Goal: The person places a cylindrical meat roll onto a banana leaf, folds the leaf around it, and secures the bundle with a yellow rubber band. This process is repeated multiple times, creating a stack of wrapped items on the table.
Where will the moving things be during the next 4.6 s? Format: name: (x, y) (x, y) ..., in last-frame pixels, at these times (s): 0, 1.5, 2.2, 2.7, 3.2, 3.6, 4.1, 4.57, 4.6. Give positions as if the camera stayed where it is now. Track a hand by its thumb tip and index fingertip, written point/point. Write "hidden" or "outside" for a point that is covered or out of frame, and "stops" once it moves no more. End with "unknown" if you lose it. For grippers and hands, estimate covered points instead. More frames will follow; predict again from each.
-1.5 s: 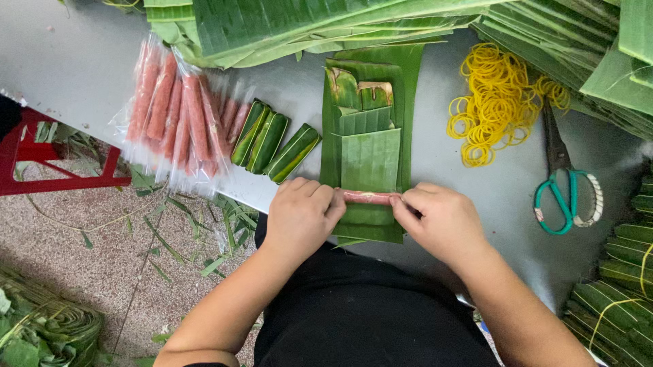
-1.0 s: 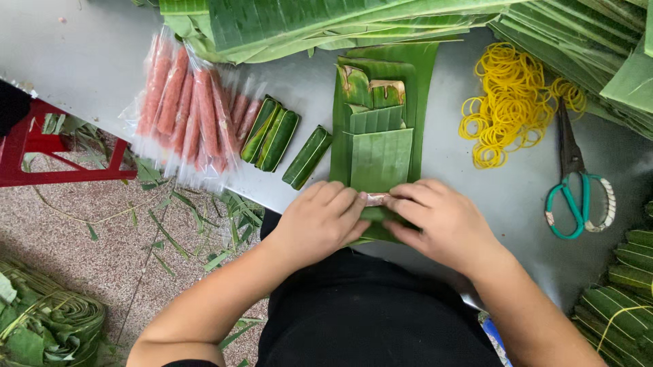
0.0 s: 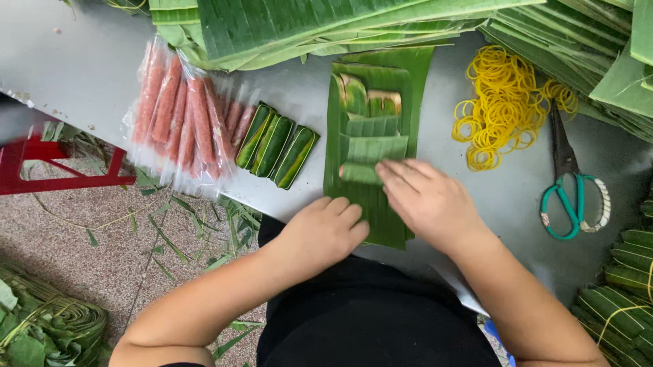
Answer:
layered banana leaf wrapper: (372, 148) (373, 143) (366, 84) (362, 122) (371, 169) (379, 191) (373, 180) (389, 220) (389, 220)
left hand: (350, 240)/(353, 232) (360, 174)/(363, 152) (347, 112)/(357, 76) (372, 144)/(352, 86) (370, 188)/(371, 146) (376, 214)/(377, 136) (378, 217)/(375, 152) (365, 225)/(401, 181) (365, 224)/(400, 183)
right hand: (389, 190)/(380, 167) (382, 172)/(384, 147) (384, 121)/(377, 90) (392, 145)/(389, 100) (388, 223)/(384, 176) (373, 234)/(387, 168) (374, 218)/(378, 164) (376, 219)/(372, 208) (376, 217)/(370, 208)

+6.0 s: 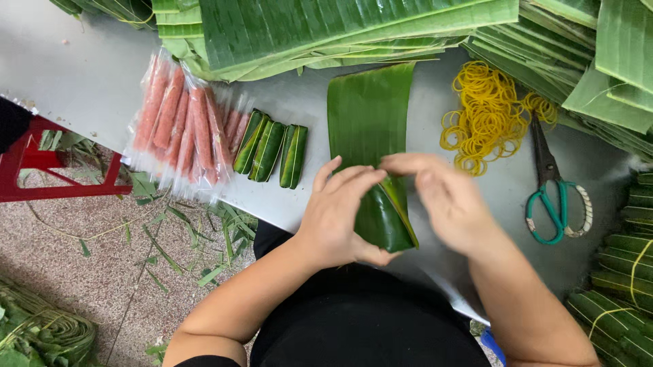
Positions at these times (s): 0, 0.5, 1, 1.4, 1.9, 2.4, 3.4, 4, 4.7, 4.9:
layered banana leaf wrapper: (386, 214) (362, 194) (376, 206) (363, 194) (353, 215) (376, 213) (237, 130) stops
long banana leaf strip with brown tip: hidden hidden hidden hidden hidden hidden (633, 49) (458, 131) (129, 147) (172, 120)
pale green banana leaf strips: hidden hidden hidden hidden hidden (606, 95) (601, 91) (569, 78) (513, 92) (478, 132)
yellow rubber band: hidden hidden hidden (356, 197) (396, 184) (405, 220) hidden hidden hidden hidden
small wrapped banana leaf bundle: (293, 156) (293, 156) (293, 156) (293, 156) (293, 156) (293, 156) (299, 136) stops
left hand: (395, 252)/(381, 171) (375, 240)/(362, 150) (368, 249)/(375, 168) (356, 234)/(389, 165) (381, 240)/(331, 185) (383, 257)/(380, 160) (298, 165)/(293, 119) (366, 181)/(380, 158) (229, 194)/(245, 161) (247, 172)/(235, 126)
right hand: (421, 174)/(396, 169) (476, 140)/(479, 139) (408, 208)/(403, 208) (370, 241)/(377, 234) (398, 198)/(387, 157) (403, 222)/(375, 185) (612, 143)/(627, 120) (507, 180)/(509, 152) (495, 151)/(522, 127) (433, 194)/(435, 161)

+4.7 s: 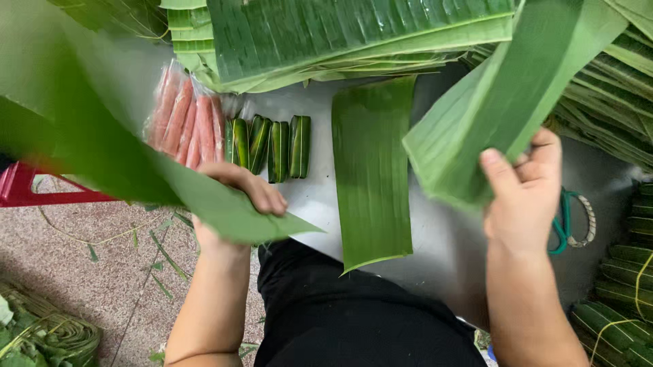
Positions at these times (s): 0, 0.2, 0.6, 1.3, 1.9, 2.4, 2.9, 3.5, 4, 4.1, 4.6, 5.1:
long banana leaf strip with brown tip: (133, 163) (173, 134) (308, 124) (347, 109) (85, 224) (453, 122) (463, 125) (356, 242) (377, 238) (405, 221) (379, 170) (379, 172)
pale green banana leaf strips: (505, 102) (471, 142) hidden hidden hidden hidden hidden hidden hidden hidden hidden hidden
pink meat roll in plastic: hidden hidden hidden hidden hidden hidden hidden hidden hidden hidden (167, 100) (153, 115)
left hand: (229, 206)/(244, 173) (247, 183)/(235, 139) (324, 191)/(316, 154) (365, 203)/(356, 166) (80, 212)/(48, 199) (355, 219)/(349, 227) (325, 250)/(307, 186) (358, 196)/(369, 192) (378, 249)/(374, 236) (355, 223)/(347, 199) (184, 114)/(169, 107) (169, 137)/(142, 116)
right hand: (490, 158)/(516, 134) (430, 201)/(431, 170) (426, 241)/(418, 217) (390, 203)/(391, 196) (310, 301)/(300, 241) (399, 161)/(399, 150) (400, 163)/(406, 152) (381, 262)/(356, 237) (411, 211)/(411, 201) (415, 210)/(412, 194) (371, 235)/(353, 216) (358, 250)/(354, 212)

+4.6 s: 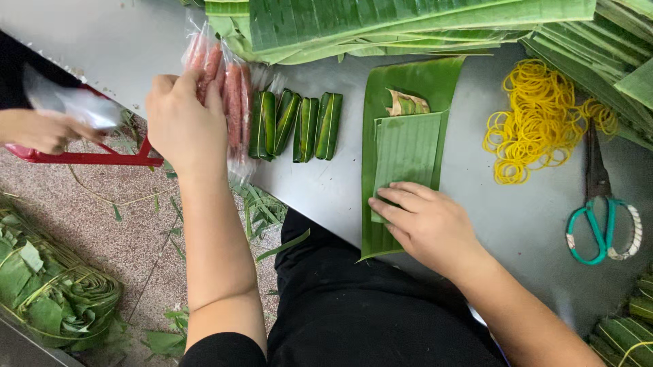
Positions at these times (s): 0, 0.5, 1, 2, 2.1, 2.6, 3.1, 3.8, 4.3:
rectangular green banana leaf wrapper: (405, 158) (405, 158) (405, 158) (405, 158) (405, 158) (405, 158) (405, 158) (411, 148) (410, 144)
long banana leaf strip with brown tip: (406, 158) (406, 160) (413, 156) (416, 148) (417, 149) (414, 141) (412, 135) (406, 176) (406, 174)
pink meat roll in plastic: (196, 66) (183, 79) (397, 200) hidden hidden hidden hidden hidden hidden
left hand: (212, 82)/(198, 74) (197, 103)/(172, 80) (364, 193)/(383, 191) (392, 203)/(405, 184) (392, 207)/(405, 190) (391, 184)/(398, 173) (395, 245)/(395, 238) (389, 193)/(388, 182) (399, 217)/(401, 194)
right hand: (390, 225)/(374, 203) (376, 239)/(376, 199) (430, 211)/(422, 213) (420, 205)/(419, 189) (418, 212)/(419, 192) (414, 193)/(413, 173) (423, 162)/(418, 138) (415, 208)/(421, 192) (412, 217)/(410, 195)

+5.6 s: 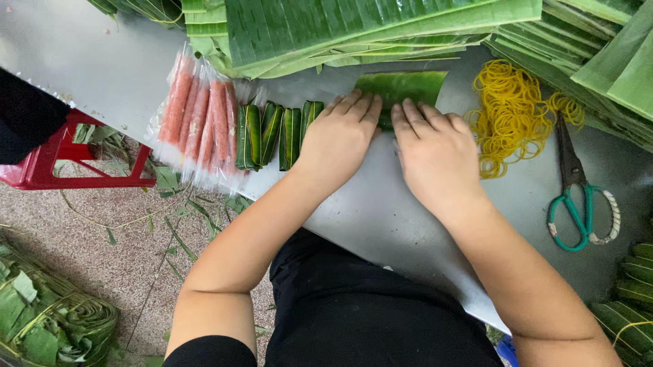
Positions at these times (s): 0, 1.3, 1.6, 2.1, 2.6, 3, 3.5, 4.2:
rectangular green banana leaf wrapper: (393, 104) (392, 193) (385, 197) (395, 221) (399, 216) (404, 231) (392, 208) (379, 186)
left hand: (371, 127)/(376, 95) (386, 231)/(390, 146) (386, 239)/(377, 157) (364, 216)/(411, 191) (391, 260)/(387, 177) (398, 260)/(399, 181) (399, 249)/(376, 166) (379, 234)/(368, 151)
right hand: (399, 142)/(396, 111) (391, 235)/(400, 170) (384, 246)/(387, 183) (381, 218)/(382, 206) (412, 190)/(404, 166) (407, 190)/(402, 185) (477, 127)/(485, 125) (405, 221)/(405, 220)

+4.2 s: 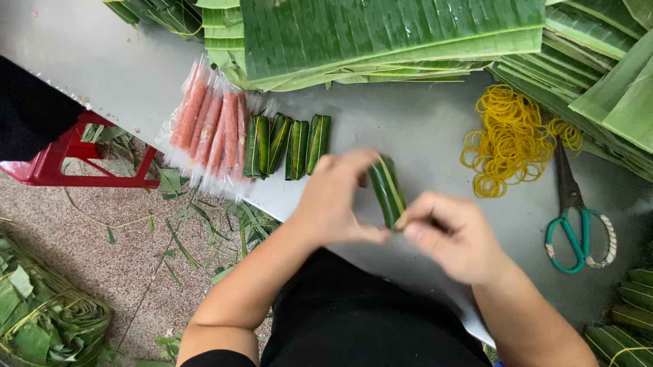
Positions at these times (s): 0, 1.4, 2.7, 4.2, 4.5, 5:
rectangular green banana leaf wrapper: (388, 192) (384, 196) (277, 151) (277, 151) hidden hidden
yellow rubber band: (393, 194) (404, 204) hidden hidden hidden hidden
large banana leaf sheet: (383, 37) (383, 37) hidden (452, 76) (427, 102) (400, 97)
left hand: (384, 239)/(378, 157) (391, 241)/(389, 147) (329, 183)/(332, 146) (222, 196)/(231, 161) (301, 138)/(322, 136) (290, 142)/(301, 134)
right hand: (412, 227)/(411, 227) (399, 198)/(383, 173) unknown

